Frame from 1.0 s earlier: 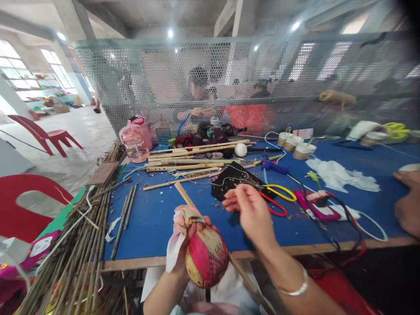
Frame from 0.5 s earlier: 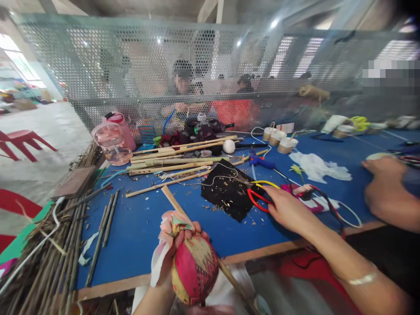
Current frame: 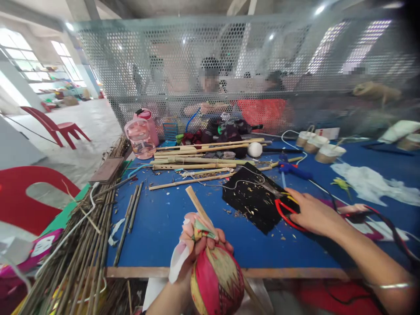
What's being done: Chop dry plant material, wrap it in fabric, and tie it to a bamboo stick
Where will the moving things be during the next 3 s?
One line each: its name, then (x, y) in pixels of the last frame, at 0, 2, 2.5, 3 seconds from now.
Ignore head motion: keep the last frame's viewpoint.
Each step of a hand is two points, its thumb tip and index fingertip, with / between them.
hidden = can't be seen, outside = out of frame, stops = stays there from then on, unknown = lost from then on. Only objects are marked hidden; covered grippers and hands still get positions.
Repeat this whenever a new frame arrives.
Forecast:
scissors with red and yellow handles: (279, 199) (227, 226) (223, 232) (235, 225)
left hand: (206, 239)/(212, 248) (214, 243)/(209, 233) unknown
right hand: (294, 210)/(285, 192) (212, 225)/(210, 213) (211, 247)/(215, 214) (220, 223)/(220, 214)

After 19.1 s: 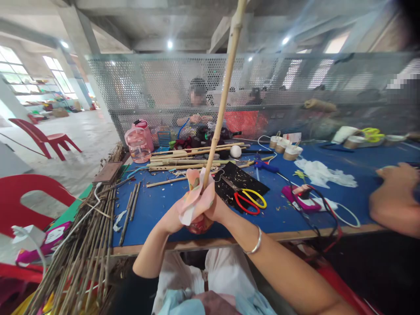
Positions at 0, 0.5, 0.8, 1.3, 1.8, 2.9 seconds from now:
red and yellow patterned fabric bundle with pink cloth: (199, 210) (198, 209) (199, 204) (203, 202) (199, 204) (185, 204)
long bamboo stick: (226, 88) (207, 85) (204, 88) (220, 78) (168, 79) (109, 126)
scissors with red and yellow handles: (242, 195) (242, 195) (242, 195) (242, 195) (242, 195) (258, 201)

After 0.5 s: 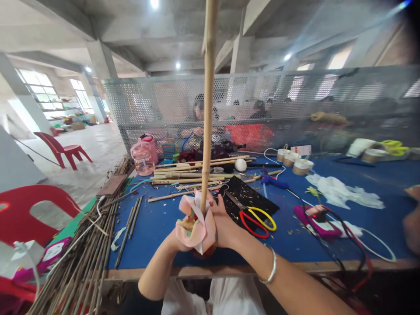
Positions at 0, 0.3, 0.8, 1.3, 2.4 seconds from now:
red and yellow patterned fabric bundle with pink cloth: (199, 230) (200, 225) (204, 224) (200, 225) (185, 223)
long bamboo stick: (208, 105) (205, 108) (220, 99) (171, 101) (116, 143)
scissors with red and yellow handles: (248, 215) (248, 215) (248, 215) (248, 215) (267, 223)

